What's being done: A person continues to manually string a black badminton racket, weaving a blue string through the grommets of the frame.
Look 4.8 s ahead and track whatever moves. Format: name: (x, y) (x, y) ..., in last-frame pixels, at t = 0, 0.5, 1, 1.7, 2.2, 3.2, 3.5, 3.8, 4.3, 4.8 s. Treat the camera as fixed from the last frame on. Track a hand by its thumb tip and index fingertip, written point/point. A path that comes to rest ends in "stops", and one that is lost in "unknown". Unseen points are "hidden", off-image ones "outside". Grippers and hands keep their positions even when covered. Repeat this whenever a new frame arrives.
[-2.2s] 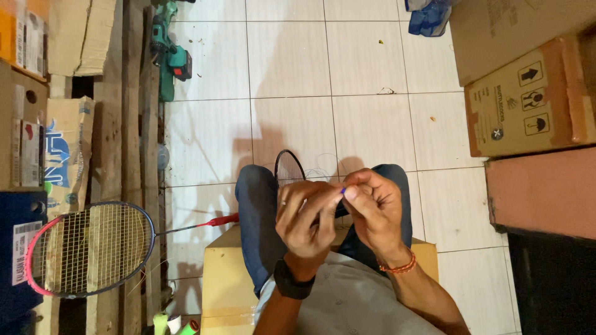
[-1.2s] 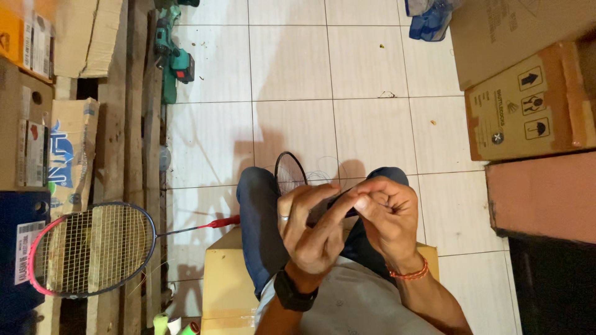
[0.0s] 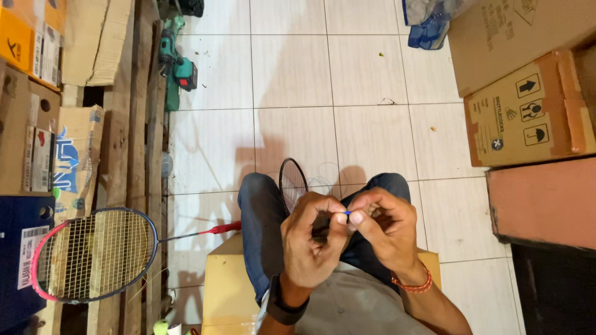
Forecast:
blue racket string: (347, 213) (350, 210) (361, 208) (356, 214) (354, 221) (355, 214) (353, 209) (351, 203) (349, 197) (342, 199)
left hand: (340, 213)/(339, 213) (347, 213)/(344, 213) (354, 211)/(358, 205) (345, 213)/(351, 217) (346, 221)/(344, 223) (339, 218)/(352, 210) (337, 213)/(349, 210) (339, 206)/(347, 202) (334, 201)/(344, 192) (330, 200)/(340, 188)
right hand: (354, 210)/(354, 212) (351, 211)/(351, 209) (362, 210)/(361, 211) (362, 215)/(361, 216) (359, 219)/(359, 217) (357, 215)/(354, 214) (355, 210)/(351, 209) (353, 206)/(349, 203) (350, 200)/(346, 199) (342, 205)/(342, 203)

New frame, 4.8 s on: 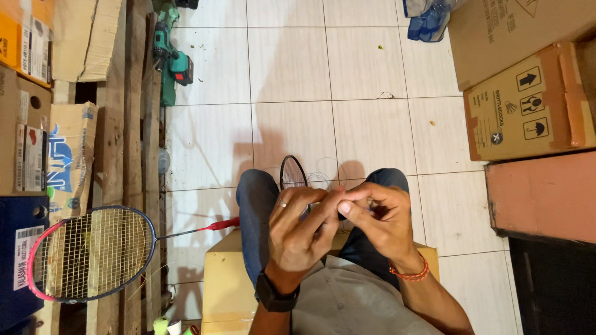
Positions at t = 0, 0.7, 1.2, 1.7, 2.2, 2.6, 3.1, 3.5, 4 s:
blue racket string: (343, 199) (322, 200) (327, 217) (324, 195) (335, 202) (335, 205) (333, 205) (328, 214) (337, 211)
left hand: (330, 201)/(341, 188) (317, 192)/(323, 192) (296, 191)/(305, 196) (315, 199)/(326, 186) (330, 206)/(328, 201) (329, 205)/(328, 207) (324, 207)/(329, 201) (309, 203)/(317, 204) (332, 210)/(334, 200)
right hand: (343, 205)/(342, 203) (325, 197)/(350, 222) (337, 226)/(366, 247) (333, 208)/(324, 181) (341, 201)/(339, 201) (339, 205)/(337, 204) (339, 205)/(338, 205) (341, 217)/(337, 221) (337, 204)/(336, 205)

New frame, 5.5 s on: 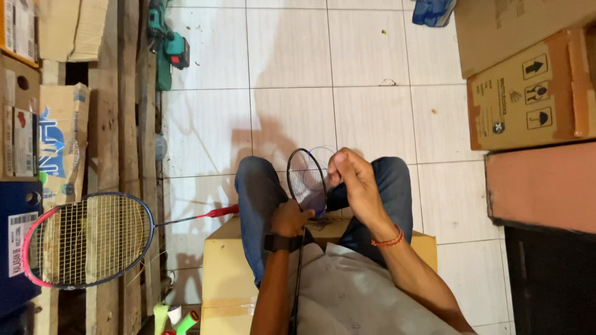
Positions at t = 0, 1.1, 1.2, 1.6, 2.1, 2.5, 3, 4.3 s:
black badminton racket: (306, 184) (267, 30) (205, 18) (275, 35) (216, 44) (252, 29) (256, 26) (268, 22)
blue racket string: (323, 179) (307, 149) (301, 147) (336, 153) (307, 158) (331, 152) (352, 180) (337, 156)
left hand: (315, 210)/(304, 223) (295, 166)/(300, 181) (269, 157)/(287, 158) (308, 170)/(280, 212) (277, 164)/(287, 161) (299, 166)/(308, 158) (304, 170)/(310, 185) (314, 175)/(335, 173)
right hand: (338, 154)/(330, 175) (337, 176)/(345, 186) (340, 187)/(338, 195) (345, 163)/(344, 174) (322, 171)/(323, 160) (339, 171)/(339, 152) (442, 251)/(421, 261) (342, 168)/(334, 170)

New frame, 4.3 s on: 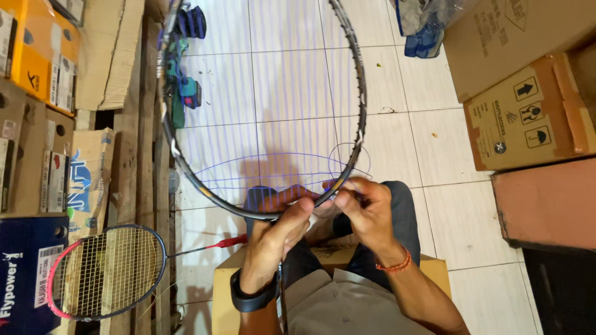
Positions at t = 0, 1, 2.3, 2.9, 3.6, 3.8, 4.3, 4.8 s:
black badminton racket: (264, 88) (141, 21) (299, 90) (240, 102) (190, 124) (253, 103) (194, 125) (237, 108)
blue racket string: (333, 184) (257, 98) (348, 178) (314, 192) (275, 191) (325, 197) (289, 198) (321, 198)
left hand: (311, 202)/(331, 199) (212, 40)/(220, 55) (328, 199)/(338, 196) (291, 206)/(307, 193) (264, 199)/(264, 201) (319, 209)/(308, 180) (263, 200)/(269, 213) (307, 215)/(307, 203)
right hand: (337, 195)/(332, 197) (324, 245)/(298, 233) (383, 180)/(383, 206) (364, 213)/(382, 221) (417, 179)/(414, 190) (333, 203)/(335, 214) (446, 159)/(456, 173) (330, 207)/(330, 211)

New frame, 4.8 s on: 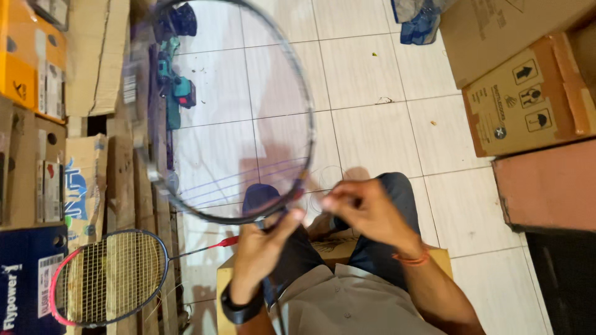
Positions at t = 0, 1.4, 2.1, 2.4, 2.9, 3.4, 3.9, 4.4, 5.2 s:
black badminton racket: (223, 108) (181, 119) (172, 117) (251, 92) (268, 93) (251, 96) (222, 99) (187, 104) (277, 95)
blue racket string: (315, 195) (239, 176) (223, 173) (283, 174) (290, 172) (289, 175) (258, 180) (285, 180) (298, 174)
left hand: (300, 213)/(300, 201) (260, 203)/(265, 209) (262, 196)/(243, 235) (313, 210)/(303, 244) (321, 211)/(326, 228) (322, 212)/(325, 200) (311, 210)/(301, 175) (279, 198)/(271, 177) (321, 207)/(323, 234)
right hand: (324, 204)/(325, 208) (431, 174)/(433, 174) (415, 177)/(412, 186) (366, 212)/(352, 202) (340, 201)/(335, 212) (330, 205)/(328, 218) (350, 199)/(344, 209) (388, 174)/(385, 186) (386, 187)/(384, 196)

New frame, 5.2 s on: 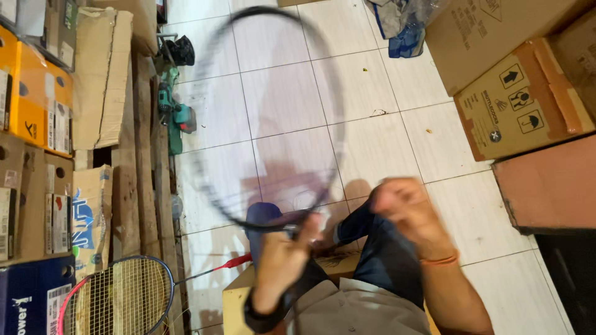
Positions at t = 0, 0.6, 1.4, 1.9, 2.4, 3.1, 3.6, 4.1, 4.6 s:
black badminton racket: (268, 119) (254, 119) (214, 128) (234, 128) (248, 121) (235, 157) (243, 154) (243, 156) (259, 155)
blue racket string: (293, 191) (280, 190) (312, 206) (303, 193) (316, 226) (333, 215) (333, 212) (336, 213) (337, 223)
left hand: (316, 221)/(321, 247) (311, 217)/(317, 216) (287, 217)/(290, 226) (289, 211)/(263, 251) (297, 222)/(307, 230) (303, 271)/(314, 261) (302, 257)/(310, 249) (302, 261)/(307, 251) (309, 267)/(316, 255)
right hand: (378, 198)/(377, 207) (365, 213)/(362, 216) (448, 183)/(435, 175) (398, 167)/(402, 169) (314, 243)/(334, 259) (360, 219)/(352, 214) (348, 207)/(351, 211) (350, 212)/(352, 215) (353, 217)/(363, 220)

